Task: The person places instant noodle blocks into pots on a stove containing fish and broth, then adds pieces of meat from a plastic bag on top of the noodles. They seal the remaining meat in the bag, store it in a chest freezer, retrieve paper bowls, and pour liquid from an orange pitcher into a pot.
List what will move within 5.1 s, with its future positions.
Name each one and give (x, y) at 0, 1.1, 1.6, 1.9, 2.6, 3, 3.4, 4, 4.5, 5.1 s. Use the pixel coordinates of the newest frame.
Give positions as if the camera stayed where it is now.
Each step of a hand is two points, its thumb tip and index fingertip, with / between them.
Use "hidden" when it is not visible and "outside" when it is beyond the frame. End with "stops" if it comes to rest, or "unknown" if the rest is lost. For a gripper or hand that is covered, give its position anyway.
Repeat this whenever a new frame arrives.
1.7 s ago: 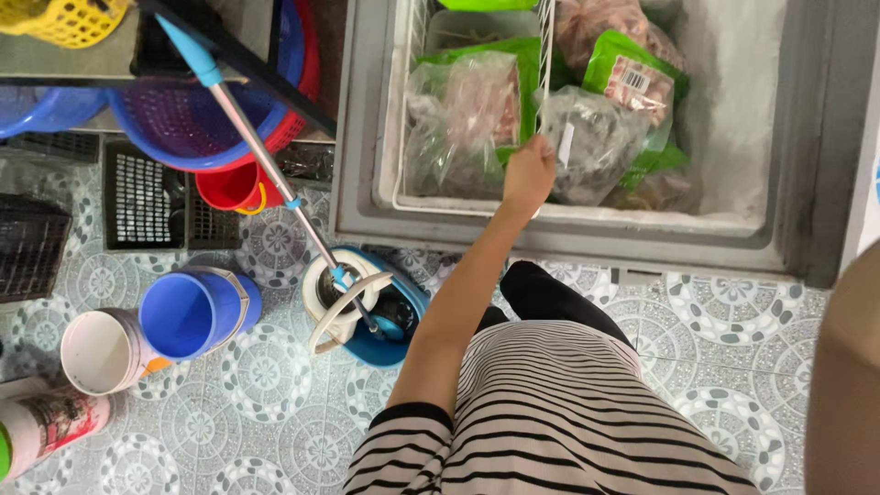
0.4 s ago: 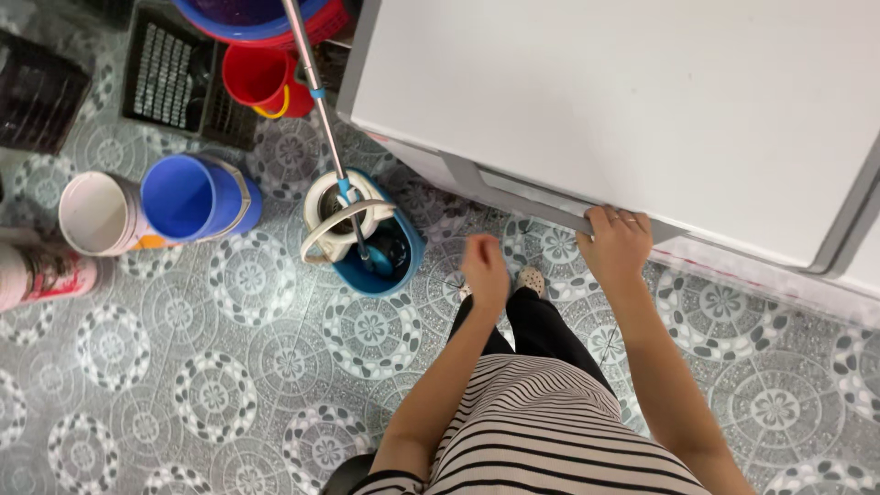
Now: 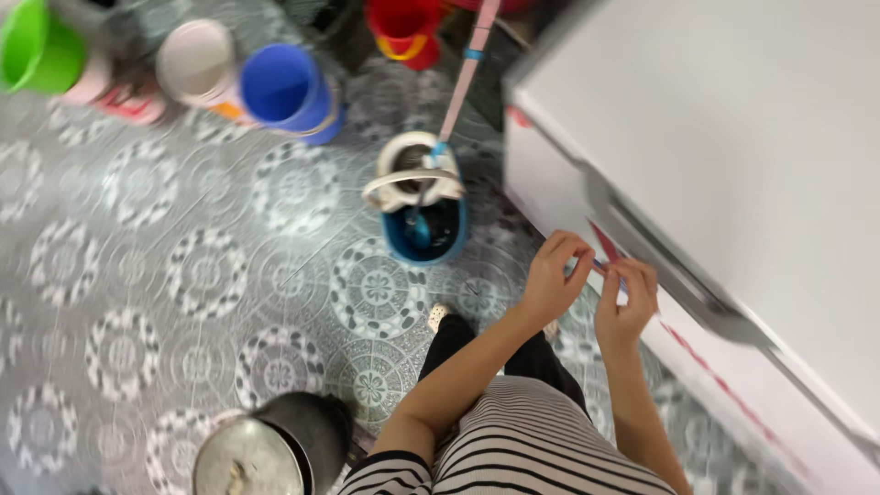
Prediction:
left hand: (588, 255)/(585, 251) (107, 233)/(96, 230) (6, 264)/outside outside outside outside outside outside outside outside
right hand: (607, 268)/(606, 266) (160, 220)/(162, 216) outside outside outside outside outside outside outside outside

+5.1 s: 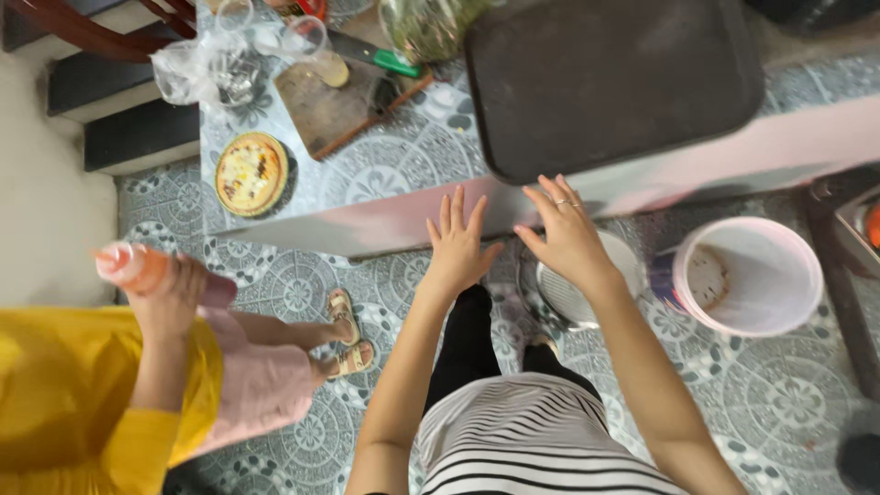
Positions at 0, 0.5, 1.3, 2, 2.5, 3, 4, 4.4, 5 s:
brown paper bowl: hidden hidden hidden (419, 110) (417, 88) (418, 96) (626, 485) outside outside
brown paper bowl: hidden hidden hidden (389, 111) (383, 95) (385, 97) (637, 435) outside outside
left hand: (500, 247)/(481, 194) (382, 13)/(381, 4) outside (397, 91)/(409, 96) (389, 74)/(402, 80) (393, 78)/(405, 84) (632, 460)/(633, 451) outside outside
right hand: (519, 229)/(528, 189) outside outside outside outside outside outside outside outside

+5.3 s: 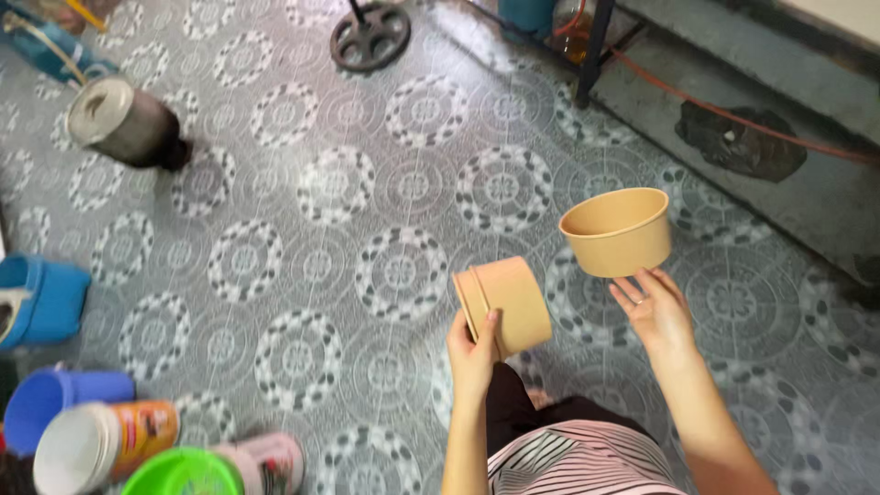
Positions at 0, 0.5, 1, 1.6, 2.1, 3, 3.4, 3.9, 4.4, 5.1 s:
brown paper bowl: (617, 232) (591, 67) outside outside outside stops
brown paper bowl: (513, 305) (489, 86) outside outside outside outside outside stops
brown paper bowl: (470, 305) (457, 74) outside outside outside outside outside outside stops
left hand: (492, 314)/(490, 302) (482, 102)/(485, 97) outside outside outside outside outside outside outside outside
right hand: (642, 273)/(643, 267) (606, 127)/(609, 126) outside outside outside outside outside outside outside outside

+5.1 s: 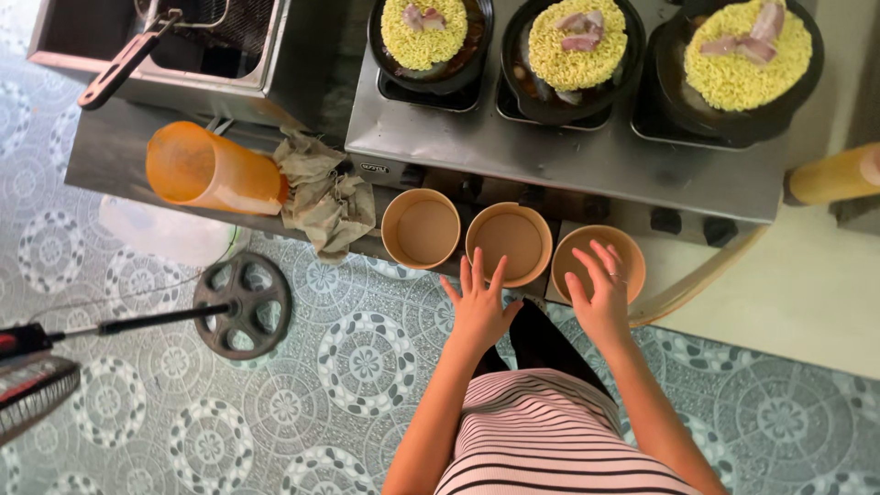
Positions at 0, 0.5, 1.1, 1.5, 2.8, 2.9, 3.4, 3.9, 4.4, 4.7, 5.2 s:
orange plastic pitcher: (213, 170) (213, 170) (213, 170) (213, 170) (225, 212) (226, 247) (178, 452) outside outside outside outside
left hand: (520, 306)/(503, 258) (523, 329)/(509, 312) (476, 329)/(471, 313) (420, 379)/(381, 321) (288, 323)/(264, 306) (283, 345)/(264, 330) outside outside outside outside outside
right hand: (568, 277)/(575, 253) (552, 264)/(545, 264) (530, 259)/(516, 267) (422, 329)/(424, 313) (271, 227)/(283, 243) (277, 254)/(288, 269) (199, 419)/(213, 423) outside outside outside outside

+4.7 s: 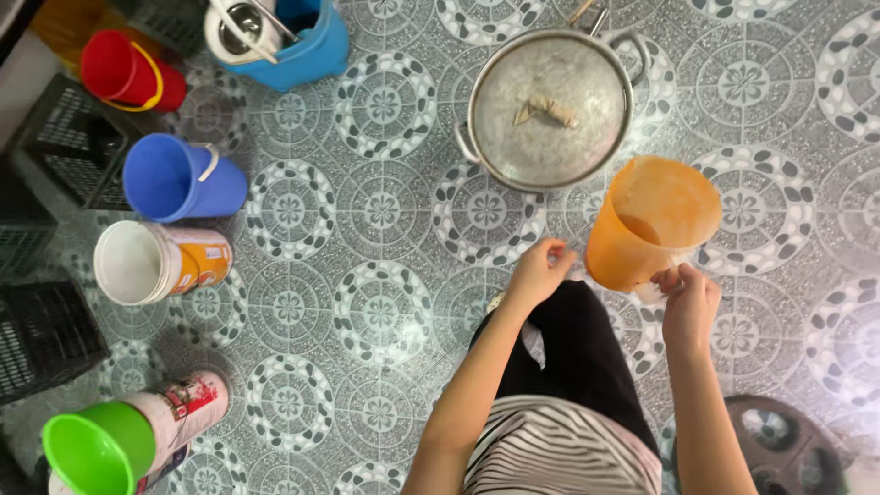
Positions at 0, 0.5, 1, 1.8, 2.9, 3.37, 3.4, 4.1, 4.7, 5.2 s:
orange plastic pitcher: (652, 223) (649, 108) (650, 103) (634, 127) (635, 137) (665, 144) (663, 143) (645, 98) (661, 186) outside
round metal pot lid: (550, 110) (550, 110) (541, 129) (457, 125) (476, 138) (526, 137) (526, 136) (539, 119) (549, 126) (549, 126)
left hand: (573, 254)/(561, 244) (559, 113)/(538, 125) (552, 119)/(535, 135) (466, 129)/(455, 141) (485, 137)/(472, 148) (537, 137)/(522, 146) (538, 136)/(523, 145) (550, 117)/(529, 124) (546, 206)/(547, 213) (613, 425)/(601, 423)
right hand: (685, 266)/(671, 283) (676, 134)/(666, 157) (683, 126)/(673, 148) (602, 120)/(621, 137) (662, 124)/(661, 148) (721, 180)/(713, 198) (719, 178)/(710, 197) (683, 135)/(672, 148) (670, 247)/(646, 255) outside

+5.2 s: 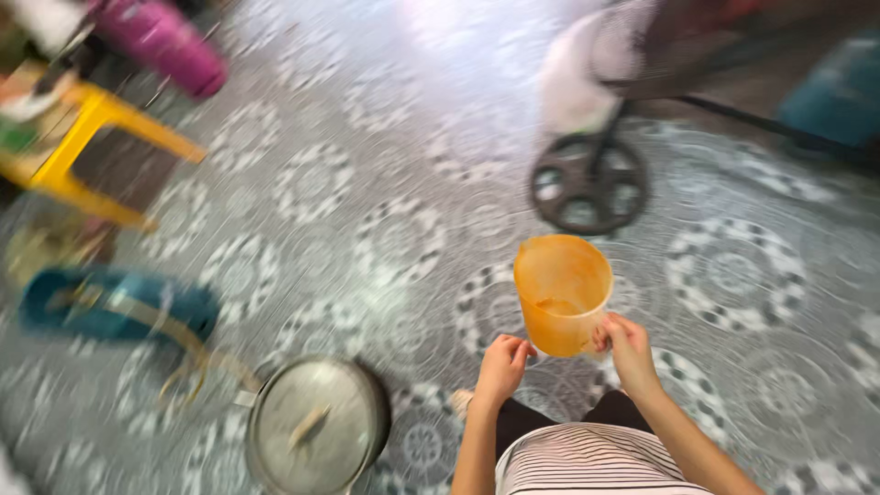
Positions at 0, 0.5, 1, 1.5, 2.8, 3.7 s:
orange plastic pitcher: (562, 293) outside outside outside outside hidden
left hand: (526, 346)/(532, 353) (794, 344)/(779, 328) outside outside outside outside
right hand: (609, 323)/(605, 343) outside outside outside outside outside

